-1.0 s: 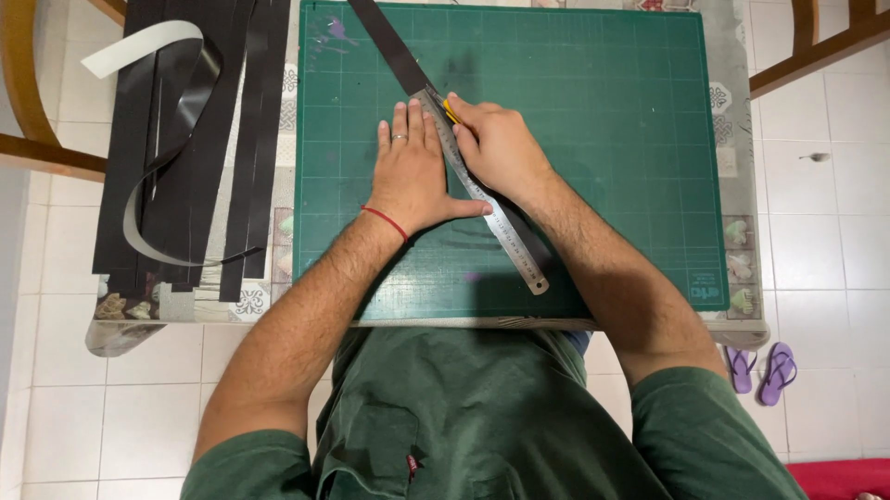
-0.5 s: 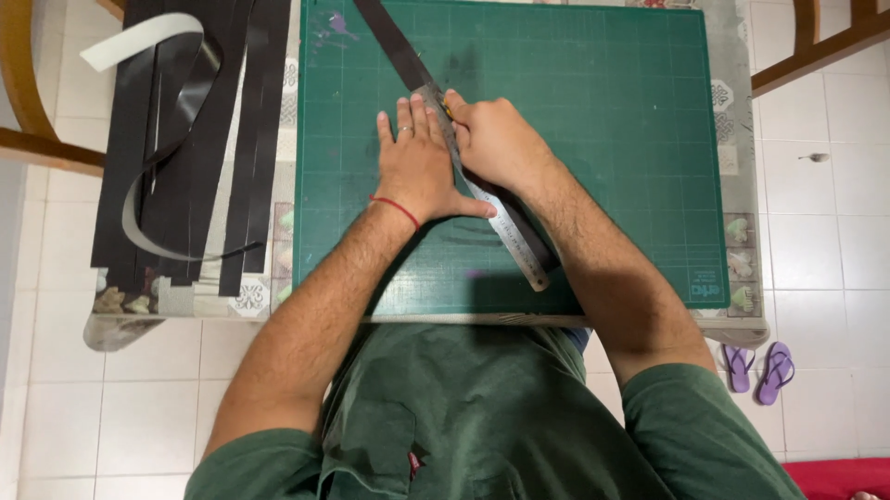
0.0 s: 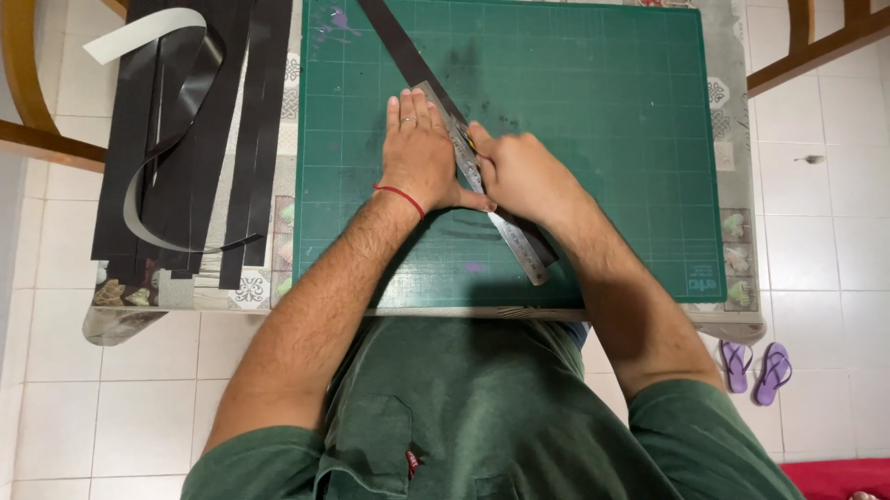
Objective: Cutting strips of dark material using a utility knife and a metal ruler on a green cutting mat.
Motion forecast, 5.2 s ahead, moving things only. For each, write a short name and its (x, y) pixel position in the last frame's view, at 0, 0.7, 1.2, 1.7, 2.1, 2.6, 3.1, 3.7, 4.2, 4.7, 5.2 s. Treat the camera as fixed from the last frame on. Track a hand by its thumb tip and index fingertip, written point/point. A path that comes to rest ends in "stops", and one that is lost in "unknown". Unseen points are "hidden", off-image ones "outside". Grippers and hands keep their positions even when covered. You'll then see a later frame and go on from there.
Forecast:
yellow utility knife: (471, 142) (529, 236) (566, 294) (499, 158) (451, 104) (449, 108) (500, 192) (565, 291) (617, 298) (596, 192) (661, 221)
narrow dark strip: (453, 111) (453, 111) (453, 111) (453, 111) (453, 111) (453, 111) (453, 111) (453, 111) (453, 111) (477, 106) (591, 110)
right hand: (489, 159)/(469, 133) (548, 269)/(534, 232) (592, 338)/(574, 294) (509, 182)/(498, 145) (459, 122)/(447, 94) (465, 124)/(450, 100) (517, 214)/(500, 183) (591, 334)/(572, 288) (605, 320)/(614, 305) (566, 223)/(605, 204) (626, 242)/(653, 242)

